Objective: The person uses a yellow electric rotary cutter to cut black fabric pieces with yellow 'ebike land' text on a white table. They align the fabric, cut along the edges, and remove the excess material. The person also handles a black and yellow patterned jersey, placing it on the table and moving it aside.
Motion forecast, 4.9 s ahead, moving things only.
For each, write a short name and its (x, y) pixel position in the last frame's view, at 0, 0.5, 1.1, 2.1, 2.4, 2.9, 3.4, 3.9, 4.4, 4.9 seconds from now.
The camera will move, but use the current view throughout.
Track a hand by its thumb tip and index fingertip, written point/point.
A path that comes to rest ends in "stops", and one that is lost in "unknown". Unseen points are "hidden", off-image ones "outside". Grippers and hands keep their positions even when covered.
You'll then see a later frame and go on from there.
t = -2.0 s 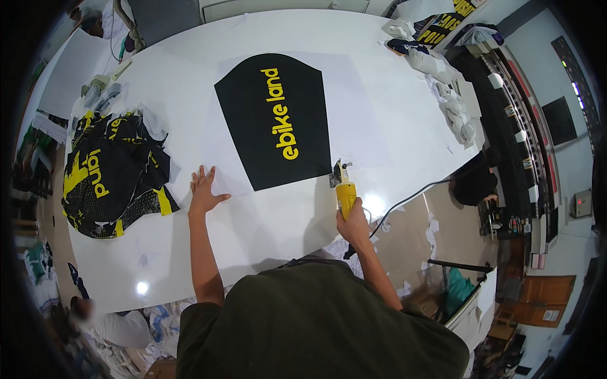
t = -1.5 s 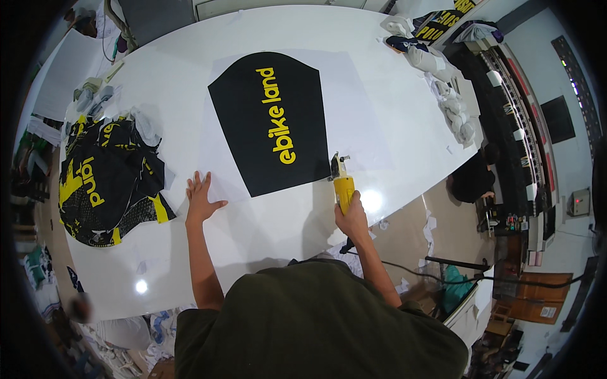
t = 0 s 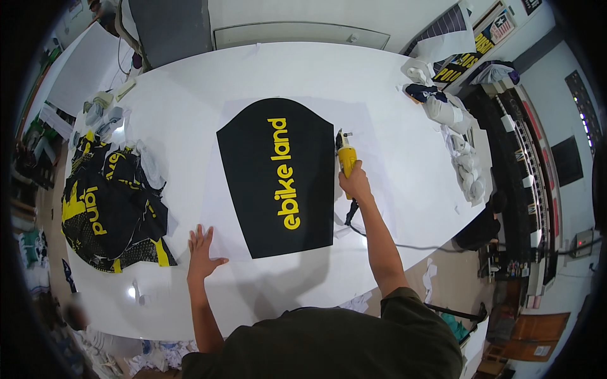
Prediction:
yellow electric rotary cutter: (346, 156) (345, 124) (377, 170) (353, 272) (350, 266) (345, 252) (343, 222) (338, 201) (330, 183) (317, 168)
black 'ebike land' sleeve piece: (279, 175) (279, 175) (261, 191) (256, 237) hidden hidden hidden (253, 235) stops
left hand: (225, 263)/(210, 228) (227, 265)/(210, 232) (229, 238)/(208, 214) (243, 304)/(226, 257) unknown
right hand: (343, 174)/(356, 167) (340, 139)/(354, 132) (372, 185)/(384, 178) (353, 290)/(366, 275) (351, 284)/(364, 267) (344, 269)/(358, 254) (343, 241)/(355, 227) (343, 219)/(351, 201) (339, 199)/(343, 181) (331, 182)/(329, 163)

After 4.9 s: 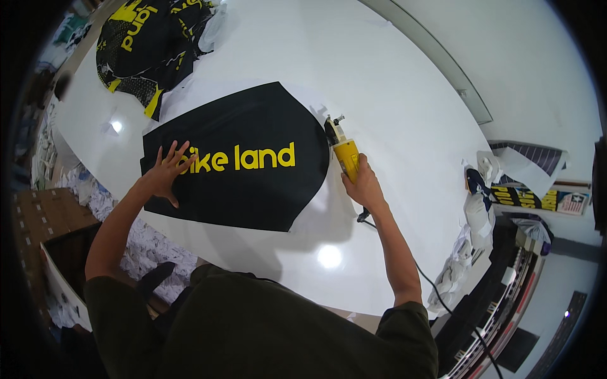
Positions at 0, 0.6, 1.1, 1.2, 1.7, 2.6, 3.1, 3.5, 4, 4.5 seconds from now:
yellow electric rotary cutter: (345, 153) (337, 127) (324, 112) (320, 109) (308, 97) (406, 238) (355, 290) (293, 262) (270, 251) (281, 240)
black 'ebike land' sleeve piece: (239, 159) (238, 162) (239, 163) (239, 163) (238, 163) (287, 141) (281, 124) (275, 110) (269, 113) (263, 116)
right hand: (345, 176)/(359, 158) (344, 150)/(352, 129) (333, 133)/(338, 112) (330, 130)/(335, 109) (317, 118)/(323, 98) (394, 250)/(406, 246) (343, 300)/(356, 299) (277, 276)/(299, 276) (254, 264)/(280, 264) (264, 254)/(288, 254)

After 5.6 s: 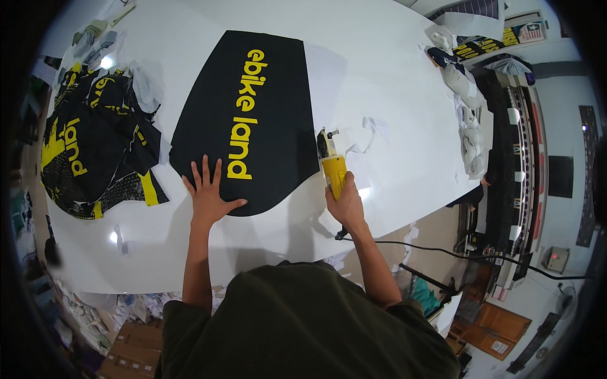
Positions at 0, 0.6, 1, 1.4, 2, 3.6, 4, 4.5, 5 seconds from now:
yellow electric rotary cutter: (333, 169) (326, 113) (322, 82) (318, 57) (327, 57) (352, 81) stops
black 'ebike land' sleeve piece: (247, 121) (244, 119) (245, 117) (245, 117) (236, 132) (235, 141) (236, 146) (244, 153) (239, 125)
left hand: (245, 204)/(217, 161) (247, 205)/(218, 166) (246, 209)/(217, 166) (246, 210)/(219, 168) (233, 229)/(208, 184) (243, 240)/(208, 218) (244, 236)/(213, 213) (238, 129)/(230, 100) (243, 130)/(234, 91)
right hand: (329, 189)/(347, 173) (325, 136)/(340, 124) (322, 104)/(336, 95) (318, 76)/(331, 69) (324, 72)/(339, 70) (296, 119)/(303, 104) (294, 115)/(302, 100) (263, 109)/(266, 92) (260, 121)/(265, 96)

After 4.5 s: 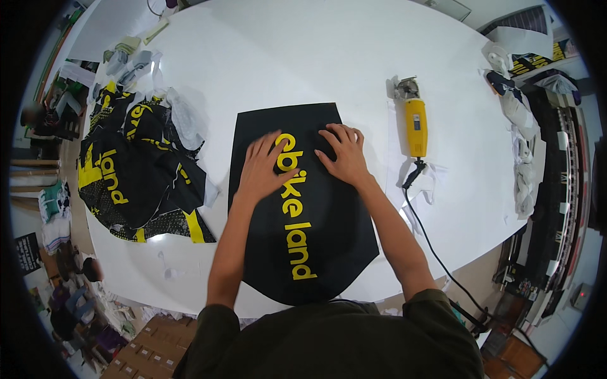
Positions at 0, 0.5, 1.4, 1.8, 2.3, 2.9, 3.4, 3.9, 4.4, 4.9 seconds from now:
yellow electric rotary cutter: (415, 122) (415, 122) (415, 122) (415, 122) (415, 122) (415, 122) (415, 122) (415, 122) (415, 122) (410, 109)
black 'ebike land' sleeve piece: (299, 202) (292, 144) (284, 142) (273, 142) (269, 150) (274, 151) (281, 159) (287, 171) (312, 241) (311, 247)
left hand: (293, 175)/(284, 142) (298, 176)/(289, 130) (239, 135)/(246, 125) (232, 124)/(239, 118) (264, 143)/(259, 134) (264, 141)/(260, 133) (262, 138)/(260, 132) (252, 129)/(249, 122) (259, 235)/(246, 220) (278, 294)/(261, 284)
right hand: (321, 153)/(325, 134) (317, 166)/(323, 137) (326, 161)/(334, 132) (329, 156)/(336, 129) (329, 152)/(336, 128) (330, 150)/(336, 127) unknown

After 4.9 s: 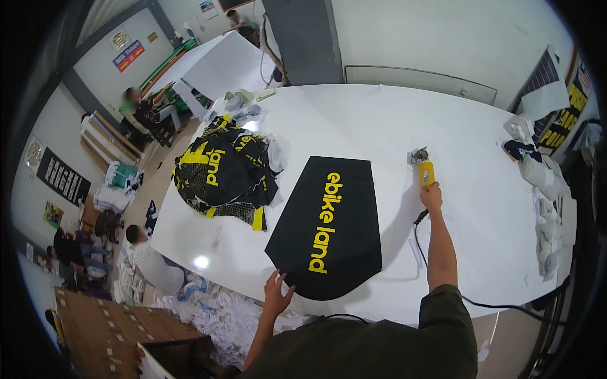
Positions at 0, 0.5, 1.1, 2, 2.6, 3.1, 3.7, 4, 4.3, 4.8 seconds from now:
yellow electric rotary cutter: (426, 171) (453, 169) stops
black 'ebike land' sleeve piece: (327, 226) (320, 226) (309, 230) (331, 224) (308, 201) (239, 122) (235, 128) (235, 128) hidden hidden
black and yellow patterned jersey panel: (235, 212) (235, 212) (235, 212) (235, 212) (235, 212) (218, 186) (234, 234) (256, 248) (302, 242) (339, 234)
black 'ebike land' sleeve piece: (229, 172) (229, 172) (229, 172) (229, 172) (259, 181) stops
white fabric offcut: (414, 227) (414, 227) (429, 304) hidden hidden hidden hidden hidden hidden hidden
left hand: (293, 289)/(284, 275) (304, 292)/(292, 279) (299, 273)/(279, 264) (286, 234)/(283, 230) (265, 188)/(268, 186) (221, 188)/(214, 188) (180, 219)/(189, 219) (209, 198)/(213, 204) (290, 212)/(286, 201) (267, 229)/(272, 215)
right hand: (424, 186)/(434, 185) (447, 187)/(457, 178) (439, 305)/(446, 300) (332, 262)/(332, 249) (286, 209)/(290, 179) (240, 122)/(235, 106) (235, 248)/(233, 244) (276, 218)/(279, 220) (337, 200)/(334, 212) (429, 189)/(428, 193)

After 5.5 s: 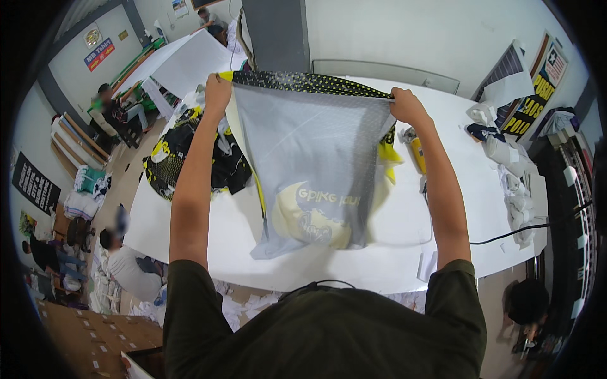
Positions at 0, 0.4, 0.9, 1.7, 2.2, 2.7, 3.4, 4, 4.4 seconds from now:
yellow electric rotary cutter: (417, 152) (417, 152) (417, 152) (424, 156) (470, 179) stops
black and yellow patterned jersey panel: (313, 161) (317, 77) (332, 161) (344, 166) (347, 173) (344, 181) (316, 183) stops
black 'ebike land' sleeve piece: (230, 171) (230, 171) (230, 171) (230, 171) (230, 171) (230, 171) (239, 170) (203, 140) (199, 163)
left hand: (217, 78)/(217, 74) (178, 76)/(180, 68) (243, 211)/(243, 202) (312, 238)/(293, 219) (319, 251)/(297, 232) unknown
right hand: (396, 101)/(395, 95) (477, 98)/(474, 77) (390, 225)/(388, 210) (428, 170)/(436, 170) (446, 193)/(458, 182) (404, 234)/(411, 219) (349, 250)/(361, 234) (245, 173)/(254, 146) (225, 112)/(227, 107)

